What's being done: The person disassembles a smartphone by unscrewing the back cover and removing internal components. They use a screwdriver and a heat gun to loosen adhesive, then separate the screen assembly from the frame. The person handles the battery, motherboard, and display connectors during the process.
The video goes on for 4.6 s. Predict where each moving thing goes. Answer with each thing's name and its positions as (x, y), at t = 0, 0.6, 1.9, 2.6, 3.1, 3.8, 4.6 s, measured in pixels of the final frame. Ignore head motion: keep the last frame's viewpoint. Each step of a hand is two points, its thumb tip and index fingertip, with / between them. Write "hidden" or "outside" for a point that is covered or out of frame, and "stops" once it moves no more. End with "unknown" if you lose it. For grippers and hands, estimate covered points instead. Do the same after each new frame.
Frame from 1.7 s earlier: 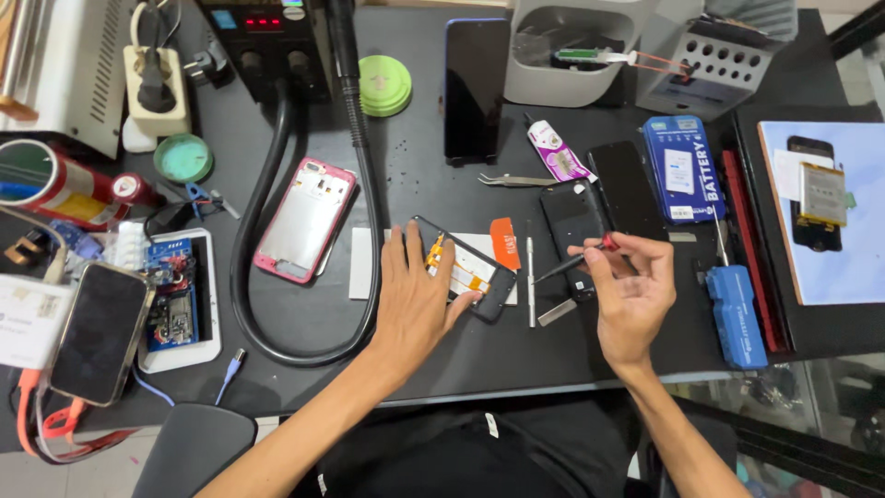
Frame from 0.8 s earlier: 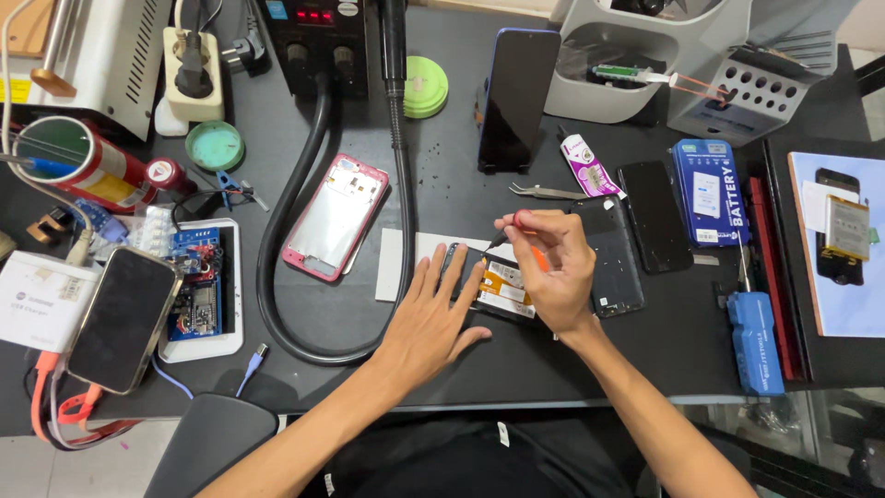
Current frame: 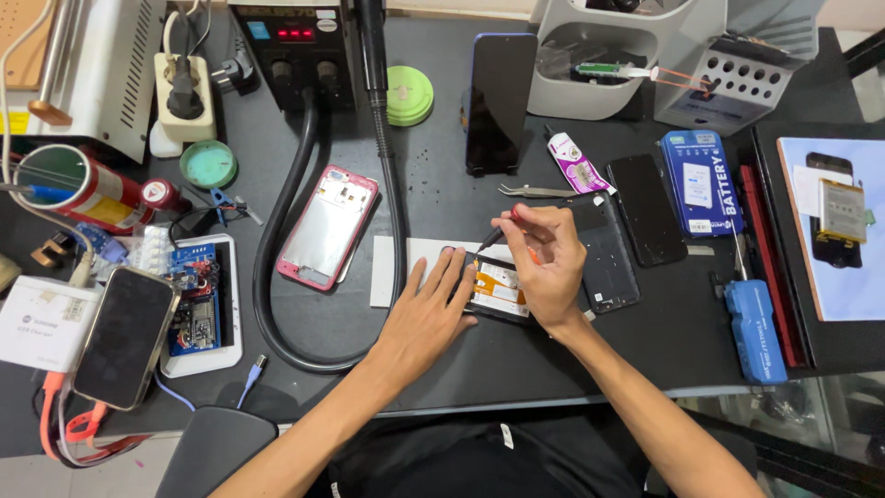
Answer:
red-capped precision screwdriver: (494, 235) (495, 236) (495, 238) (485, 233) (491, 232) (486, 240) (533, 245)
left hand: (473, 323)/(470, 267) (470, 317)/(470, 266) (469, 319)/(468, 266) (469, 316)/(470, 266) (470, 318)/(469, 267) (471, 316)/(470, 265) (483, 279)/(480, 274)
right hand: (507, 228)/(519, 213) (500, 236)/(512, 223) (495, 233)/(513, 223) (490, 227)/(499, 218) (485, 237)/(506, 220) (486, 237)/(500, 224) (554, 244)/(571, 221)

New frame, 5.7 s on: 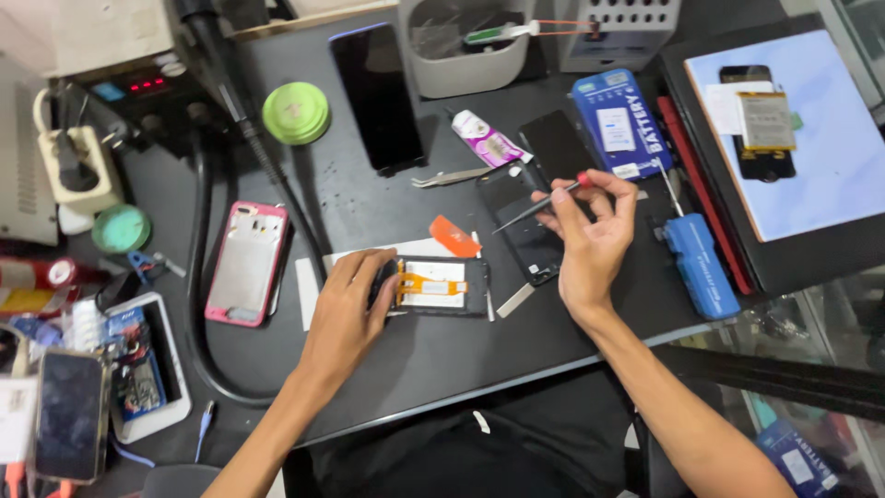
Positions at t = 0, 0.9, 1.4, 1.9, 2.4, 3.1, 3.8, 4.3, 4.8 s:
opened black smartphone with orange flex cables: (430, 286) (402, 289) (407, 287) (405, 289) (405, 289) (405, 291) (407, 290) (406, 288) (415, 291)
red-capped precision screwdriver: (541, 205) (374, 301) (379, 304) (375, 312) (377, 309) (378, 300) (373, 308) (375, 297) (492, 189)
left hand: (394, 281)/(389, 252) (369, 329)/(341, 266) (374, 329)/(352, 268) (370, 330)/(358, 274) (373, 329)/(362, 278) (376, 332)/(366, 283) (377, 331)/(371, 301) (379, 330)/(372, 301) (395, 299)/(382, 297)
right hand: (558, 194)/(587, 175) (388, 296)/(388, 278) (386, 302)/(396, 287) (371, 327)/(380, 309) (381, 308)/(387, 294) (389, 299)/(389, 288) (373, 317)/(379, 303) (387, 295)/(386, 279) (509, 159)/(523, 145)

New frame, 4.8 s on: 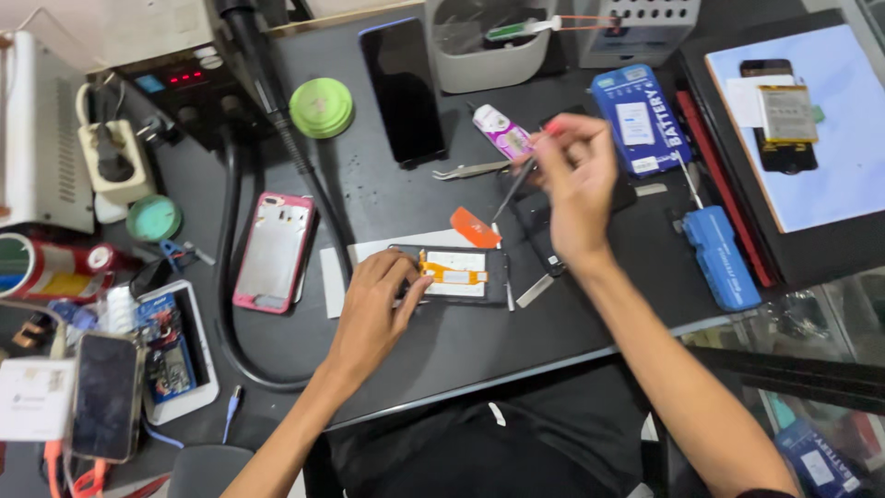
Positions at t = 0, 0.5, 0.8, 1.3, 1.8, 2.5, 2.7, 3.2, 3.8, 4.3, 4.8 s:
opened black smartphone with orange flex cables: (445, 275) (450, 272) (450, 272) (443, 280) (428, 275) (428, 276) stops
red-capped precision screwdriver: (524, 173) (642, 119) (637, 119) (458, 219) (377, 272) (391, 266) (392, 267) (393, 270) (389, 262) (390, 273) (386, 271)
left hand: (427, 282)/(414, 280) (546, 223)/(543, 210) (536, 221)/(541, 206) (387, 317)/(390, 283) (396, 356)/(405, 300) stops
right hand: (543, 143)/(556, 129) (688, 86)/(704, 72) (673, 91)/(690, 75) (466, 205)/(483, 185) (383, 273)/(381, 260) (400, 260)/(401, 247) (389, 266)/(401, 256) (389, 271)/(399, 256) (401, 256)/(401, 247) (386, 284)/(395, 268) (394, 268)/(394, 258)

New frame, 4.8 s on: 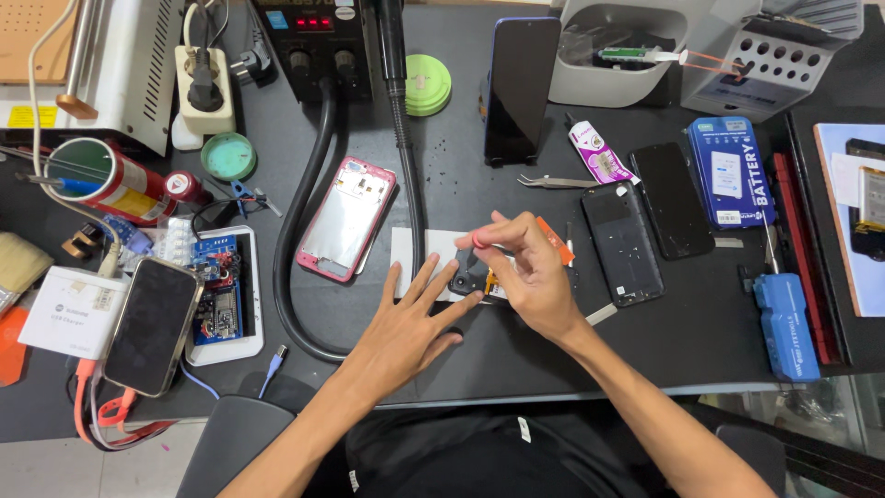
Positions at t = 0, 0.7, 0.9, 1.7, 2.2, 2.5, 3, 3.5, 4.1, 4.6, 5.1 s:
opened black smartphone with orange flex cables: (499, 277) (498, 277) (500, 276) (530, 275) (530, 273) (539, 273) (549, 274) (549, 274) (504, 277) stops
red-capped precision screwdriver: (473, 256) (473, 251) (484, 246) (672, 169) (550, 228) (566, 220) (706, 176) (678, 174) (484, 219) (480, 221) (469, 238)
left hand: (457, 341)/(479, 295) (459, 340)/(480, 295) (462, 329)/(470, 294) (567, 241)/(559, 237) (503, 217)/(499, 214) (524, 255)/(517, 244) (625, 249)/(615, 241) (566, 245)/(559, 226) (494, 310)/(478, 259) stops
right hand: (481, 255)/(487, 245) (474, 261)/(481, 241) (495, 239)/(501, 224) (706, 143)/(718, 121) (557, 211)/(567, 196) (581, 198)/(593, 183) (734, 151)/(762, 133) (703, 151)/(732, 137) (493, 214)/(506, 200) (490, 216)/(500, 203) (475, 240)/(478, 226)

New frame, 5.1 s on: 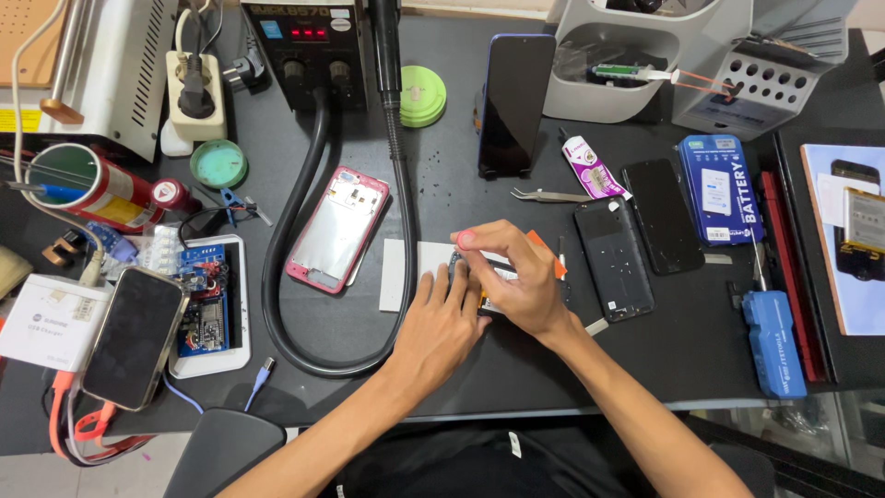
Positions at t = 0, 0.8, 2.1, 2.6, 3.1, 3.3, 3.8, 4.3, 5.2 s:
opened black smartphone with orange flex cables: (498, 289) (497, 291) (498, 291) (496, 290) (497, 292) (501, 290) (525, 285) stops
red-capped precision screwdriver: (460, 249) (478, 233) (469, 231) (470, 237) (471, 231) (494, 218) (611, 191) (704, 191) (670, 204)
left hand: (486, 321)/(471, 274) (486, 320)/(473, 270) (487, 321)/(475, 270) (486, 319)/(473, 268) (489, 322)/(472, 270) (487, 306)/(472, 281) (549, 240)/(540, 237) (593, 208)/(584, 206) (600, 256)/(582, 254)
right hand: (467, 250)/(470, 237) (489, 226)/(502, 213) (472, 225)/(479, 216) (460, 232)/(479, 219) (468, 230)/(483, 208) (504, 207)/(515, 190) (606, 166)/(621, 138) (681, 173)/(695, 150) (658, 179)/(670, 160)

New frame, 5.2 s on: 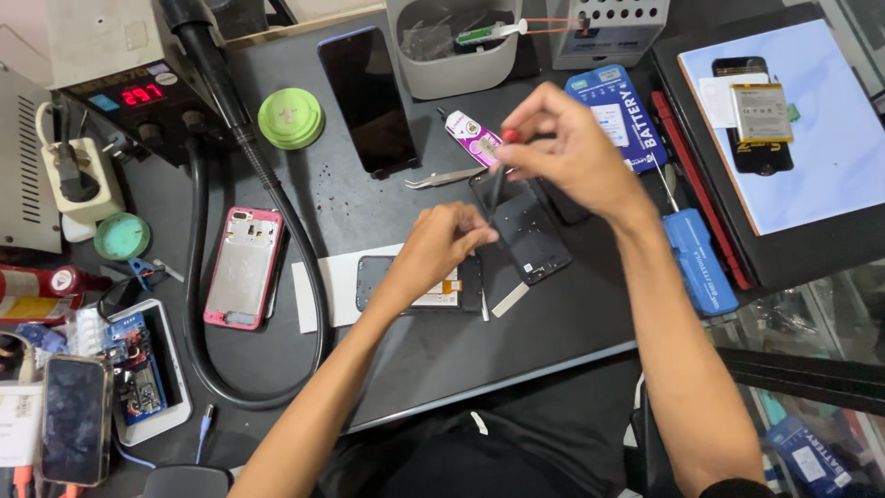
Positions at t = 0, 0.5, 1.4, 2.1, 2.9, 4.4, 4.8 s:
opened black smartphone with orange flex cables: (419, 285) (419, 285) (402, 290) (367, 270) (374, 311) (367, 303) (378, 312)
red-capped precision screwdriver: (499, 178) (608, 193) (575, 261) stops
thin silver pry tool: (483, 285) (483, 285) (483, 285) (483, 285) (457, 245) (394, 285) (402, 279)
left hand: (493, 236)/(480, 238) (508, 220)/(503, 201) (357, 327)/(353, 259) (329, 265)/(342, 216) (375, 288)/(409, 277) (376, 281)/(383, 272) (386, 291)/(395, 280)
right hand: (502, 151)/(511, 129) (596, 165)/(603, 150) (480, 225)/(489, 209) (368, 319)/(377, 236) (447, 264)/(454, 239) (400, 299)/(390, 280) (402, 290)/(392, 271)

